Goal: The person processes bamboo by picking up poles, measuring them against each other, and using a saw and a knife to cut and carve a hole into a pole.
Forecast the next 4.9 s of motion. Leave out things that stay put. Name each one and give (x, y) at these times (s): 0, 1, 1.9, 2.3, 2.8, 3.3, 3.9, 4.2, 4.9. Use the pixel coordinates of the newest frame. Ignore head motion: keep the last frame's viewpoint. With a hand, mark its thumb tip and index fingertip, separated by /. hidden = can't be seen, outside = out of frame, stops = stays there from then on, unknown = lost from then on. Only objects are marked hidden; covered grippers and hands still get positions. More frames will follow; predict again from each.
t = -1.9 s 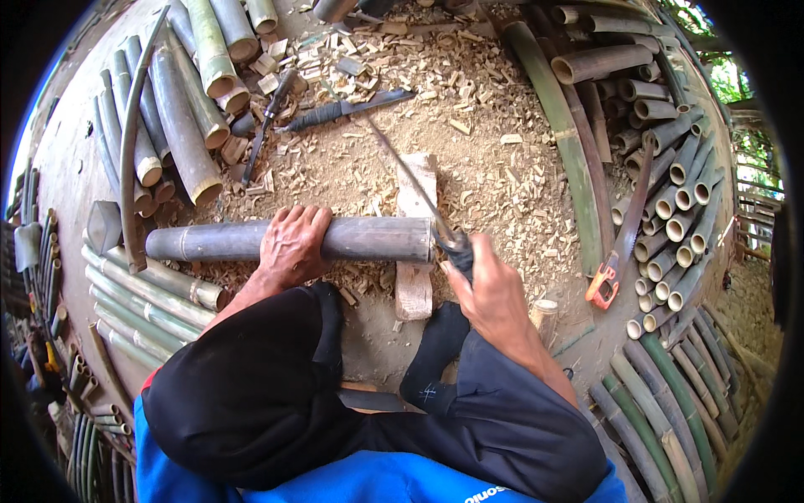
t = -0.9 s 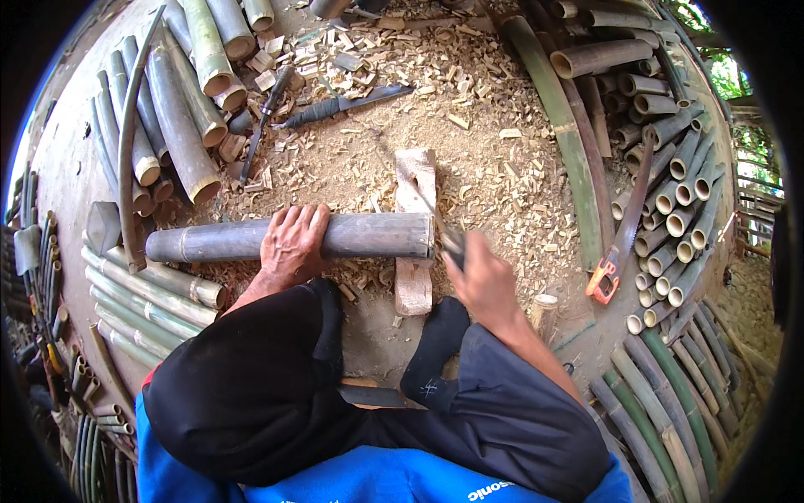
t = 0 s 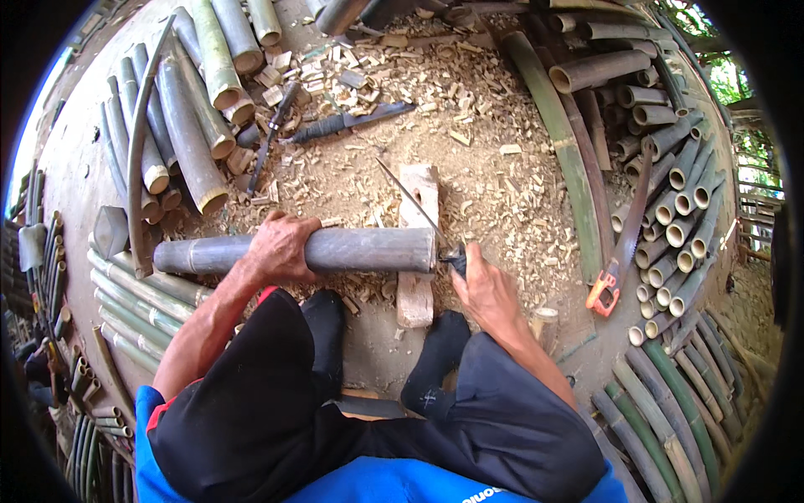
long knife with black wrapped handle: (426, 216) (437, 201) (465, 233) (464, 223) (432, 212) (445, 204) (484, 234) (443, 194) (443, 217)
left hand: (315, 274)/(311, 235) (314, 268)/(309, 231) (314, 251)/(313, 217) (314, 272)/(313, 228) (317, 263)/(315, 222) (310, 260)/(307, 228) (317, 257)/(314, 217) (315, 256)/(311, 219) (303, 258)/(309, 219)
right hand: (458, 270)/(470, 261) (451, 275)/(472, 257) (458, 279)/(479, 259) (463, 270)/(481, 254) (461, 271)/(477, 256) (461, 267)/(477, 255) (466, 279)/(485, 262) (459, 276)/(480, 262) (470, 283)/(483, 255)

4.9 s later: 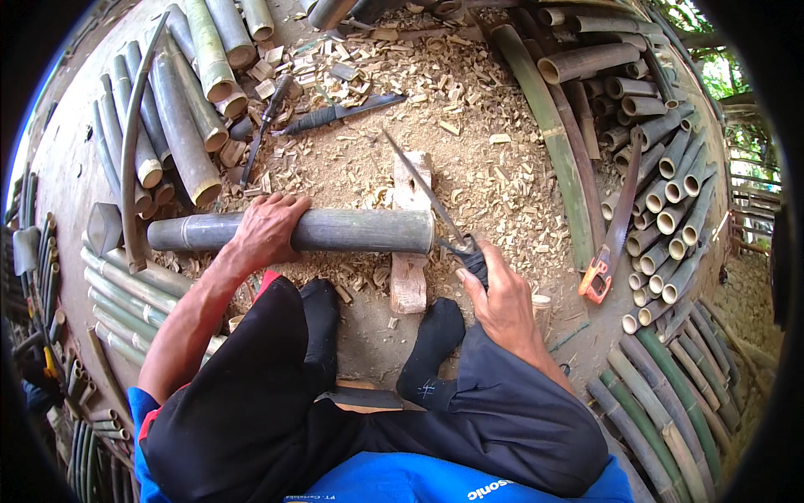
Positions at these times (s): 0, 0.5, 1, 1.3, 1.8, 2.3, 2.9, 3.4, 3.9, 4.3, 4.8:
long knife with black wrapped handle: (437, 207) (433, 197) (480, 210) (423, 204) (447, 195) (427, 204) (423, 201) (447, 185) (458, 223) (438, 205) (447, 215)
left hand: (297, 251)/(302, 211) (304, 253)/(307, 216) (307, 253)/(307, 217) (305, 253)/(304, 218) (310, 251)/(309, 217) (313, 247)/(314, 213) (311, 247)/(308, 214) (312, 246)/(311, 210) (318, 243)/(318, 208) (300, 265)/(301, 224) (302, 250)/(305, 216)
right hand: (464, 272)/(477, 245) (449, 270)/(469, 253) (457, 265)/(478, 247) (455, 268)/(470, 250) (449, 274)/(474, 253) (463, 273)/(479, 257) (448, 261)/(467, 247) (457, 264)/(477, 249) (458, 261)/(479, 244) (459, 273)/(476, 247) (465, 262)/(476, 249)

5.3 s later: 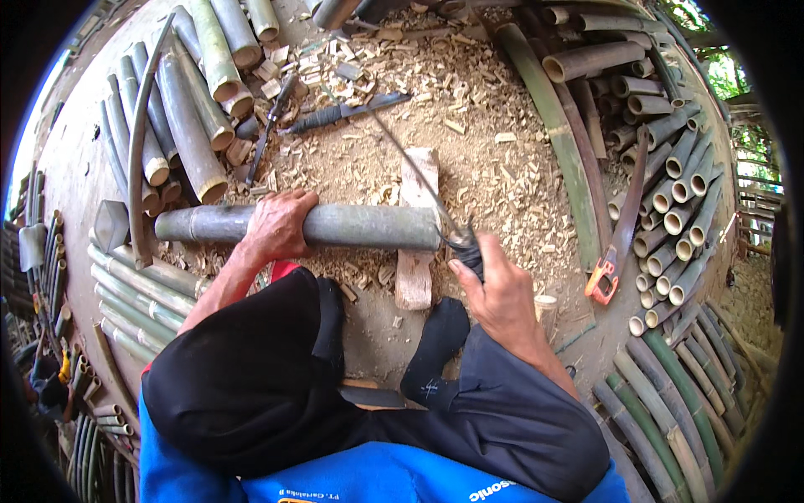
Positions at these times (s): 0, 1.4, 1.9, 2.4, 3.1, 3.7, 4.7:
long knife with black wrapped handle: (431, 195) (466, 217) (457, 225) (449, 209) (440, 185) (461, 225) (435, 195)

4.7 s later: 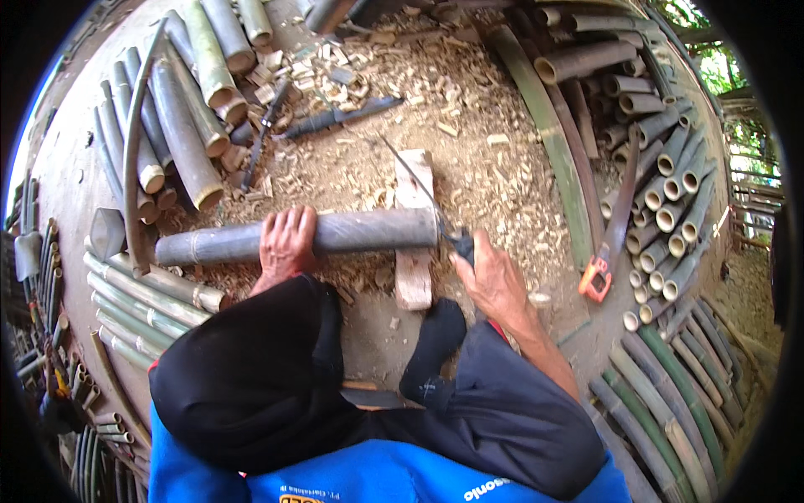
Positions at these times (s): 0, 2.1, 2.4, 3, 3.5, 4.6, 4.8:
long knife with black wrapped handle: (430, 201) (446, 203) (449, 218) hidden hidden hidden hidden
left hand: (313, 241)/(311, 210) (315, 245)/(312, 216) (322, 250)/(318, 213) (275, 248)/(271, 214) (270, 257)/(267, 221) stops
right hand: (461, 251)/(476, 240) (464, 256)/(478, 245) (464, 262)/(475, 261) unknown

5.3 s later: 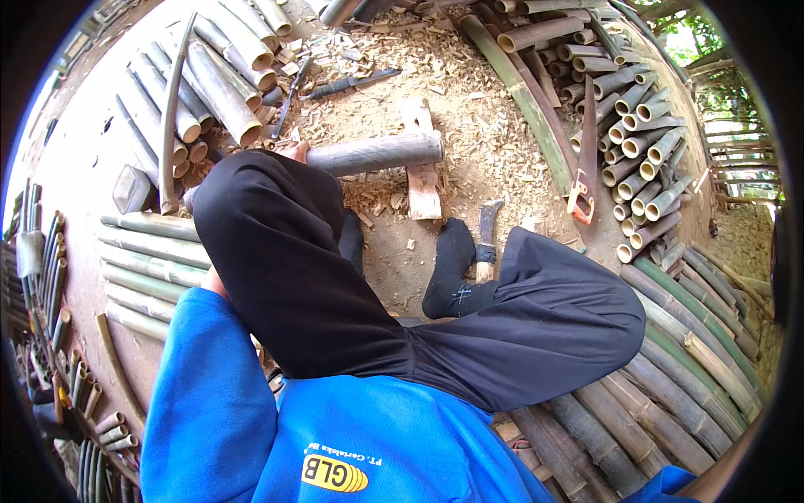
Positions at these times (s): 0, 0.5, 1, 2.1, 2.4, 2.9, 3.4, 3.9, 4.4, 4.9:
dark grey bamboo pole: (314, 161) (310, 159) (356, 146) (379, 152) (380, 152) (378, 151) (382, 152) (390, 152) (385, 148) (380, 0)
long knife with black wrapped handle: hidden hidden (582, 174) (472, 173) (494, 157) (458, 161) (488, 169) (552, 170) (539, 170) (496, 181)
left hand: (299, 189)/(295, 163) (300, 180)/(298, 157) (328, 192)/(322, 162) (360, 192)/(351, 168) (360, 191)/(351, 166) (361, 190)/(354, 166) (362, 194)/(353, 169) (365, 191)/(357, 168) (359, 193)/(352, 164) (371, 4)/(378, 12)

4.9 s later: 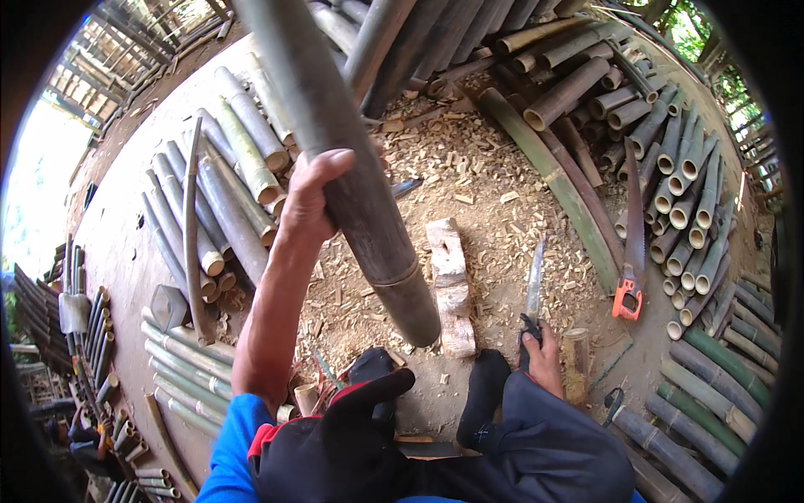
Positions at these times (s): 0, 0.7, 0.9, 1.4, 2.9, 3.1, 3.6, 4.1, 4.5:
dark grey bamboo pole: (345, 170) (356, 263) (376, 261) (438, 292) (450, 301) (456, 294) stops
long knife with black wrapped handle: (533, 299) (558, 269) stops
notched wooden block: (450, 287) (450, 287) (450, 284) (433, 236) (449, 239) stops
left hand: (344, 158)/(368, 143) (350, 234)/(350, 232) (400, 271)/(385, 258) (453, 325)/(442, 296) (376, 281)/(368, 258) (315, 298)/(314, 275) (184, 284)/(195, 246) (358, 184)/(357, 163) (357, 226)/(355, 203)
right hand: (524, 335)/(526, 327) (499, 308)/(522, 282) (446, 343)/(477, 303) (487, 240)/(467, 215) (438, 345)/(471, 307) (494, 319)/(500, 304) unknown

